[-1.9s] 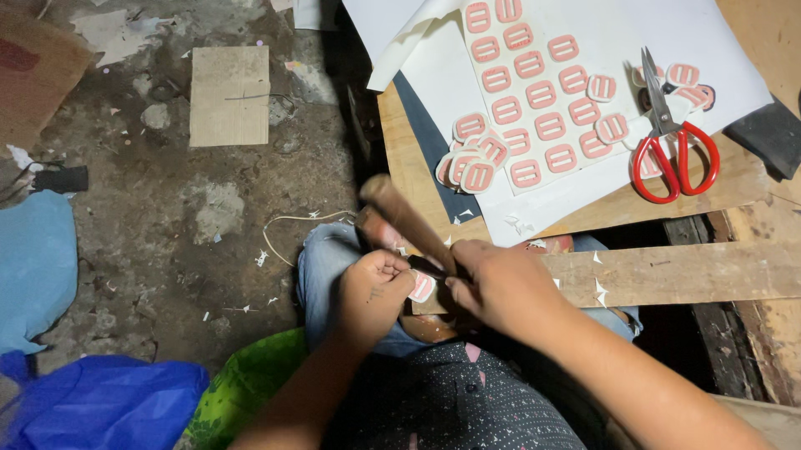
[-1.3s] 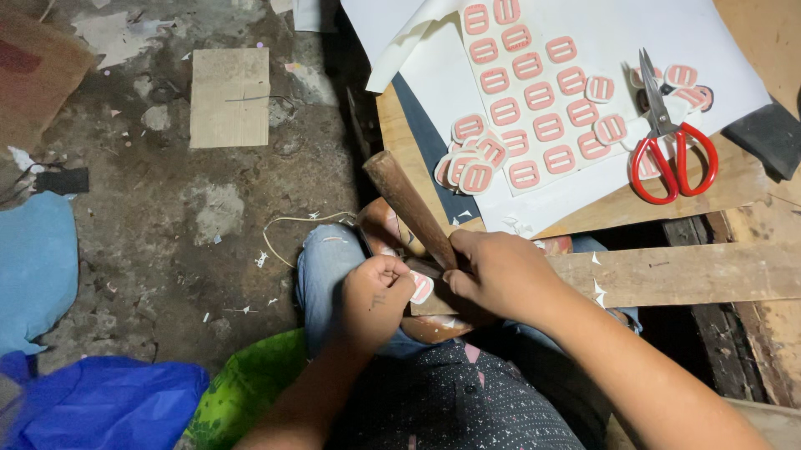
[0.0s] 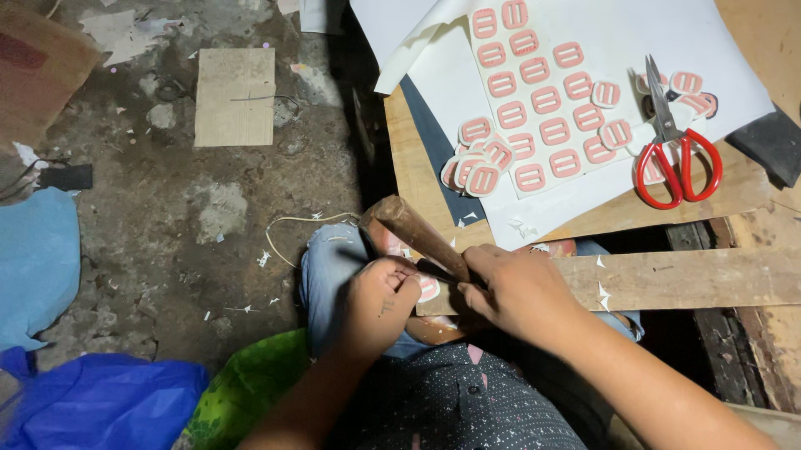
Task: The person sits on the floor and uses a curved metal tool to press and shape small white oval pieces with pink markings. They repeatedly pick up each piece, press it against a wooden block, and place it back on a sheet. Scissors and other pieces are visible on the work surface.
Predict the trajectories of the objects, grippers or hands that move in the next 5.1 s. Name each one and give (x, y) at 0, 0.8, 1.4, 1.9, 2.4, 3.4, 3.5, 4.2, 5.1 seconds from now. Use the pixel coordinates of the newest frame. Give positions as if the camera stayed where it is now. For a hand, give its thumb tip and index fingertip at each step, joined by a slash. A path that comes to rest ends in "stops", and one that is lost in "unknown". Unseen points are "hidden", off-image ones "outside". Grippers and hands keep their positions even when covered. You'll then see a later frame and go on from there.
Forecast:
wooden-handled hammer with curved metal head: (432, 246) (423, 231) (439, 236) (436, 241) (547, 307) (468, 283) (464, 281) (485, 287) (463, 289)
left hand: (413, 283)/(413, 278) (415, 286)/(419, 278) (417, 287)/(418, 281) (420, 284)/(410, 274) (419, 290)/(416, 282) (435, 281)/(416, 268) (434, 285)/(417, 264) (425, 294)/(414, 279) (418, 294)/(413, 283)
right hand: (463, 289)/(477, 271) (450, 281)/(465, 264) (463, 289)/(480, 270) (464, 289)/(478, 273) (555, 311)/(534, 275) (469, 308)/(465, 266) (466, 311)/(463, 283) (482, 314)/(494, 317) (465, 317)/(463, 304)

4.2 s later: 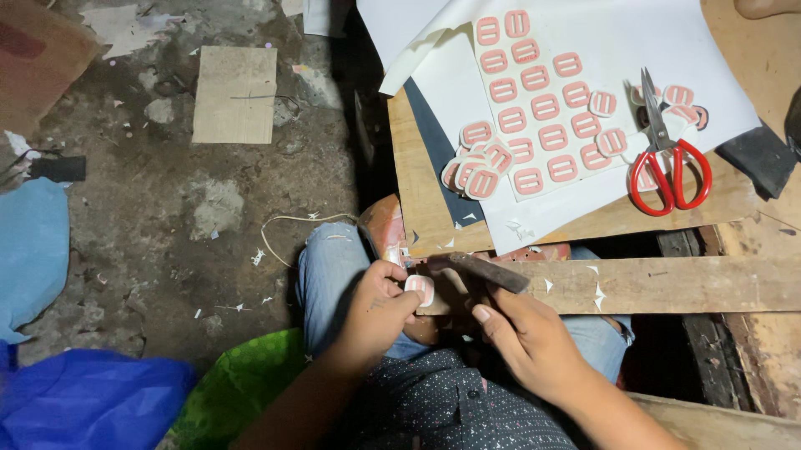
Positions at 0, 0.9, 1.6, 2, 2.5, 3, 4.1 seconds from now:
wooden-handled hammer with curved metal head: (482, 288) (460, 289) (461, 304) (463, 303) (480, 327) (506, 314) (557, 320)
small white oval piece with pink buckle: (419, 290) (421, 294) (414, 286) (413, 291) (415, 288) (439, 273) (457, 281)
left hand: (422, 295)/(410, 280) (414, 294)/(409, 283) (417, 293)/(406, 287) (419, 296)/(405, 287) (416, 287)/(405, 283) (432, 294)/(430, 274) (456, 279)/(461, 260)
right hand: (478, 314)/(490, 317) (462, 317)/(459, 304) (467, 334)/(463, 284) (469, 329)/(461, 299) (485, 338)/(476, 298) (506, 337)/(490, 312) (558, 338)/(536, 313)

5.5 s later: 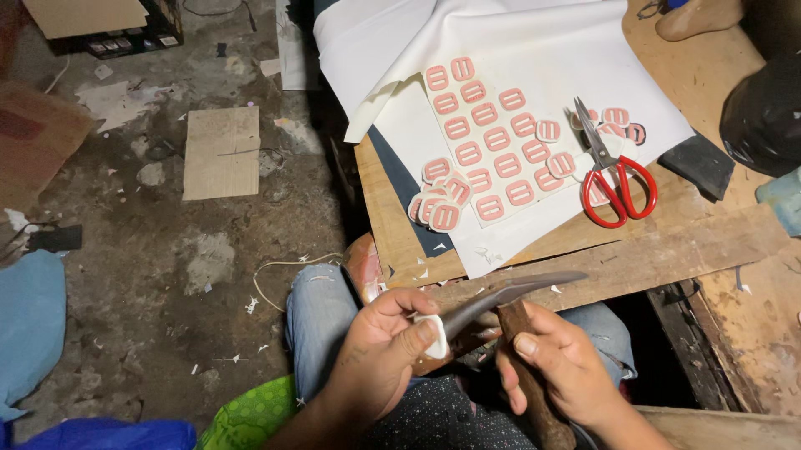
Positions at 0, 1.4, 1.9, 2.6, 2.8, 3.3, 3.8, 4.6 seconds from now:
wooden-handled hammer with curved metal head: (521, 340) (473, 310) (483, 335) (483, 335) (483, 335) (483, 335) (483, 335) (479, 328)
small white oval piece with pink buckle: (432, 335) (419, 295) (498, 248) hidden hidden hidden hidden hidden
long wooden plank: (581, 275) (581, 275) (581, 275) (563, 280) (563, 289) (561, 299) (569, 306) (559, 303)
left hand: (432, 323)/(433, 305) (408, 290)/(412, 285) (428, 298)/(428, 272) (421, 356)/(410, 267) (407, 348)/(414, 268) (397, 349)/(373, 282) (394, 373)/(380, 311) (384, 351)/(370, 291)
right hand: (522, 339)/(493, 320) (473, 338)/(478, 289) (504, 253)/(502, 240) (595, 210)/(632, 177) (599, 221)/(636, 188) (597, 231)/(622, 208) (578, 246)/(591, 235) (488, 351)/(481, 309)

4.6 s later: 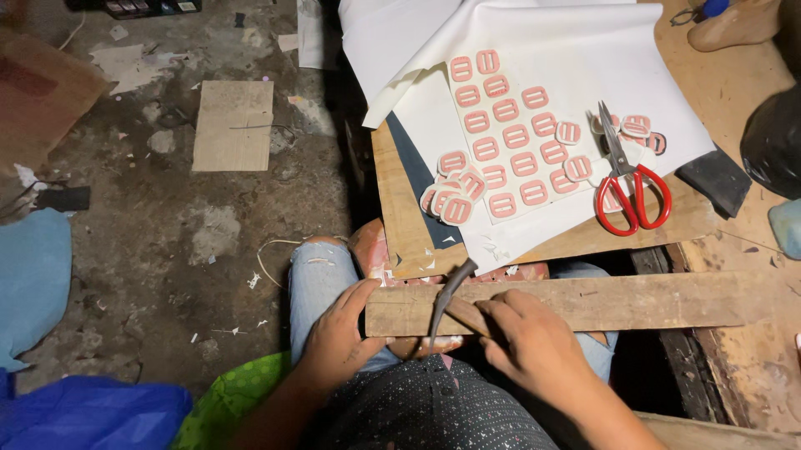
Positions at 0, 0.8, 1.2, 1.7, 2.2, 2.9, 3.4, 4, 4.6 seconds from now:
wooden-handled hammer with curved metal head: (482, 323) (504, 319) (504, 319) (504, 319) (536, 322) (420, 227) (398, 252) (398, 257) (391, 241)
small white oval piece with pink buckle: (456, 211) (456, 211) (457, 224) (415, 263) (384, 305) (395, 298) stops
left hand: (385, 337)/(375, 277) (402, 345)/(370, 272) (406, 292)/(397, 258) (413, 266)/(415, 252) (383, 299)/(392, 293) (393, 293)/(392, 286) (388, 293)/(387, 283) (390, 296)/(387, 290) (387, 295)/(390, 293)
right hand: (487, 346)/(484, 304) (461, 225)/(469, 199) (461, 226)/(472, 220) (468, 294)/(475, 269) (591, 367)/(583, 308) (423, 270)/(449, 250) (420, 297)/(441, 275) (415, 301)/(440, 283) (412, 290)/(434, 272)

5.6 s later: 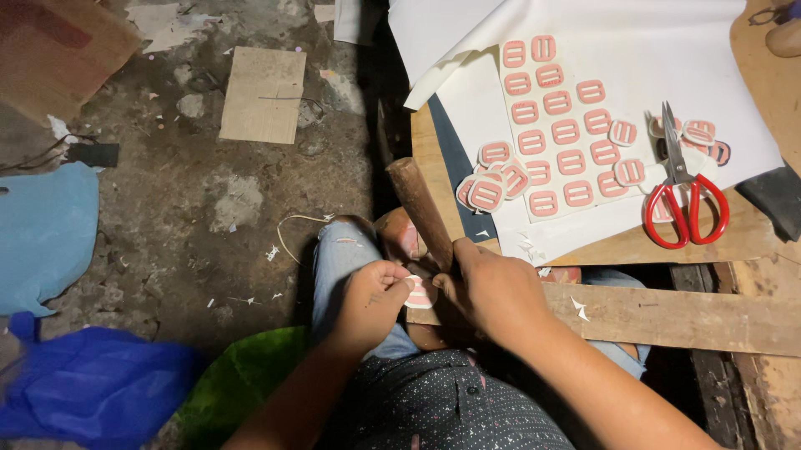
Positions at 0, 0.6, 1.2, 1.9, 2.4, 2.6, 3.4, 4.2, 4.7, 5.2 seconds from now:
wooden-handled hammer with curved metal head: (428, 228) (424, 229) (417, 238) (422, 234) (409, 233) (424, 237) (438, 239) (438, 226) (430, 228) (429, 230)

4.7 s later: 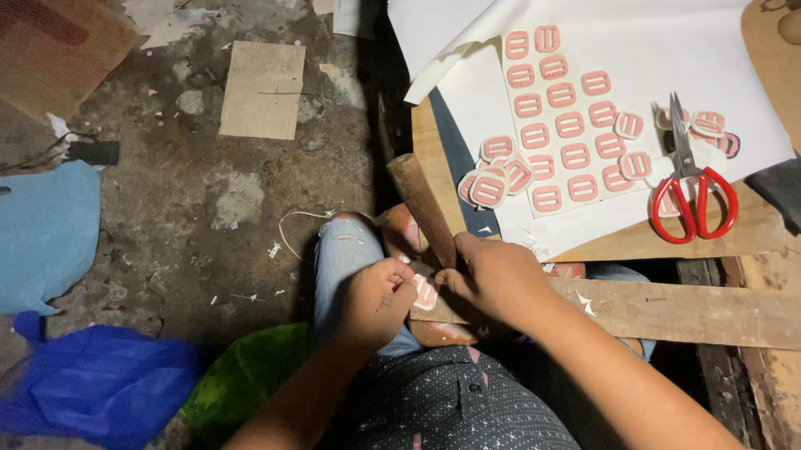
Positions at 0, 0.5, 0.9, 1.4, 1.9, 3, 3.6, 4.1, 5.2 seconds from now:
wooden-handled hammer with curved metal head: (432, 225) (430, 227) (427, 235) (427, 231) (433, 231) (424, 230) (429, 237) (430, 241) (444, 243)
right hand: (443, 276)/(466, 258) (444, 279)/(466, 261) (446, 281)/(465, 262) (444, 280)/(466, 264) (443, 285)/(467, 271) (443, 282)/(465, 263) (447, 286)/(466, 267) (450, 288)/(471, 270) (449, 294)/(473, 276)

